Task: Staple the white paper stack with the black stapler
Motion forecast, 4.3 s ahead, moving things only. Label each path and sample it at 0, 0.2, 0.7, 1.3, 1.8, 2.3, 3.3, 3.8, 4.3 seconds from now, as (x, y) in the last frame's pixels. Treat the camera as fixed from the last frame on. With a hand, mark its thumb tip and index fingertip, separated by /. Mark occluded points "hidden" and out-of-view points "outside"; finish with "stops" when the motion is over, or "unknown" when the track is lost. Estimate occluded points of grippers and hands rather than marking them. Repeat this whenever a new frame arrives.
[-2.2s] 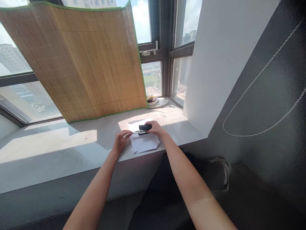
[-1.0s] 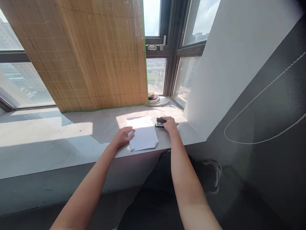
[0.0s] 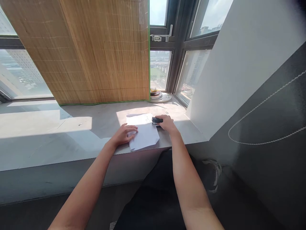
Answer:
black stapler: (157, 121) (154, 121) (152, 121) (150, 122) (148, 123) (150, 122) (148, 119) (151, 122) (163, 124)
white paper stack: (143, 132) (145, 135) (144, 138) (144, 138) (144, 139) (144, 138) (143, 138) (156, 133) (166, 131)
left hand: (134, 134)/(139, 133) (136, 134)/(139, 134) (144, 137)/(148, 131) (144, 137)/(148, 131) (144, 137)/(149, 130) (144, 137)/(149, 130) (132, 122)/(134, 125) (127, 121)/(127, 125) (128, 121)/(128, 126)
right hand: (157, 124)/(154, 118) (152, 121)/(150, 118) (151, 121)/(147, 119) (150, 122)/(145, 122) (150, 123)/(147, 125) (149, 124)/(145, 125) (149, 121)/(149, 117) (153, 126)/(152, 122) (169, 114)/(168, 113)

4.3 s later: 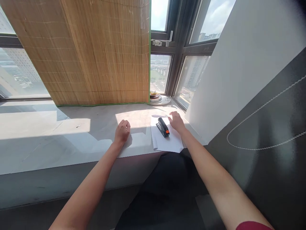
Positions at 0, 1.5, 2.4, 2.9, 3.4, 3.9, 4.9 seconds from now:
black stapler: (163, 127) hidden (138, 128) (141, 128) (141, 129) (140, 129) (128, 130)
white paper stack: (166, 135) hidden (145, 137) stops
left hand: (127, 125)/(127, 129) (102, 126)/(105, 129) (131, 126)/(135, 126) (131, 128)/(133, 129) (130, 126)/(132, 125) (124, 118)/(130, 124) (117, 125)/(123, 122)

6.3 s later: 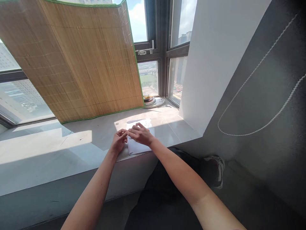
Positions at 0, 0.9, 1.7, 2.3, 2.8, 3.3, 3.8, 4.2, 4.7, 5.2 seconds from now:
black stapler: (134, 134) (139, 134) (138, 133) (137, 133) (137, 133) (140, 129) (139, 134) (138, 132) (155, 121) (156, 126)
left hand: (128, 132)/(127, 133) (119, 127)/(120, 127) (127, 130)/(127, 127) (132, 136)/(132, 134) (133, 136)/(133, 134) (131, 133)/(132, 132) (133, 136)/(131, 131) (132, 134)/(131, 131) (129, 135)/(131, 132) (131, 136)/(131, 134)
right hand: (131, 133)/(127, 134) (159, 121)/(159, 117) (137, 128)/(138, 127) (138, 135)/(138, 132) (138, 135)/(138, 132) (142, 130)/(139, 126) (140, 134)/(136, 131) (139, 134)/(135, 131) (154, 122)/(151, 117) (153, 128)/(152, 123)

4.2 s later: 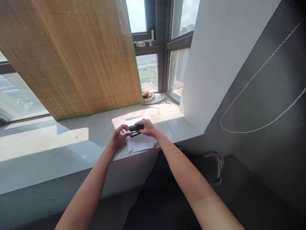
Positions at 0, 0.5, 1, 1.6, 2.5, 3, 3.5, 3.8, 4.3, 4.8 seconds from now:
black stapler: (136, 130) (154, 118) (155, 124) (152, 124) (148, 125) stops
white paper stack: (141, 136) (140, 135) (141, 136) (140, 140) (143, 144) (142, 142) stops
left hand: (131, 132)/(129, 129) (127, 133)/(129, 129) (130, 133)/(130, 131) (143, 141)/(146, 132) (144, 142)/(145, 132) (145, 140)/(148, 130) (145, 141)/(148, 130) unknown
right hand: (137, 132)/(133, 128) (153, 119)/(150, 114) (152, 126)/(151, 120) (149, 125)/(145, 119) (148, 124)/(141, 121) (148, 124)/(142, 122) (149, 124)/(142, 123) (151, 125)/(142, 124) (151, 126)/(142, 125) (151, 126)/(142, 121)

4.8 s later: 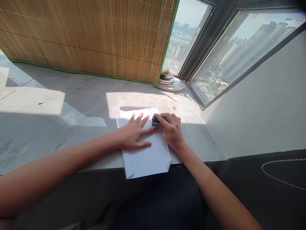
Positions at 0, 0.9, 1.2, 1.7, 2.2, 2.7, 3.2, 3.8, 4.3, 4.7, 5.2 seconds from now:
black stapler: (159, 121) (156, 114) (139, 123) (172, 123) (174, 127) (115, 120) (110, 120) (139, 121) (140, 117) (146, 122) (146, 122)
white paper stack: (144, 143) (144, 142) (147, 141) (178, 142) (145, 138) (118, 135) (115, 137) (141, 136) (144, 140) stops
left hand: (150, 145)/(158, 128) (127, 94)/(127, 106) (121, 89)/(114, 104) (121, 91)/(110, 101) (114, 90)/(102, 100) (80, 74)/(80, 94) (86, 76)/(83, 95) (120, 94)/(110, 104) (129, 119)/(127, 119) (131, 127)/(131, 120) (126, 122)/(128, 117)
right hand: (163, 125)/(153, 114) (156, 119)/(157, 112) (142, 128)/(142, 125) (172, 127)/(174, 124) unknown

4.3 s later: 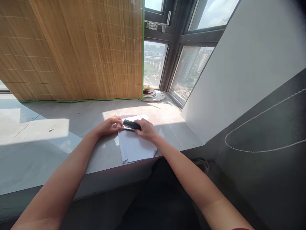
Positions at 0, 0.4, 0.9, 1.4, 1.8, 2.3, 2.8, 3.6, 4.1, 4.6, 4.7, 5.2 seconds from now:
black stapler: (131, 126) (137, 128) (137, 128) (137, 129) (137, 129) (125, 124) (128, 124) (127, 134) (136, 136) stops
small strip of staples: hidden hidden hidden hidden hidden hidden (109, 127) (114, 125) (120, 122) hidden hidden hidden
left hand: (124, 129)/(122, 129) (126, 135)/(125, 129) (122, 131)/(123, 128) (114, 121)/(117, 121) (111, 118)/(118, 120) (110, 114)/(123, 119) (111, 121)/(113, 118) (118, 126)/(116, 122) (116, 123)/(114, 121) (116, 123)/(117, 119) (118, 121)/(118, 118) (114, 121)/(116, 120)
right hand: (136, 130)/(134, 125) (141, 125)/(140, 121) (150, 121)/(155, 126) (147, 125)/(155, 126) (144, 120)/(147, 124) (132, 126)/(127, 123) (133, 125)/(130, 121) (120, 133)/(115, 126) (132, 123)/(126, 124) (160, 123)/(157, 122) (160, 122)/(156, 120) (162, 123)/(158, 118)

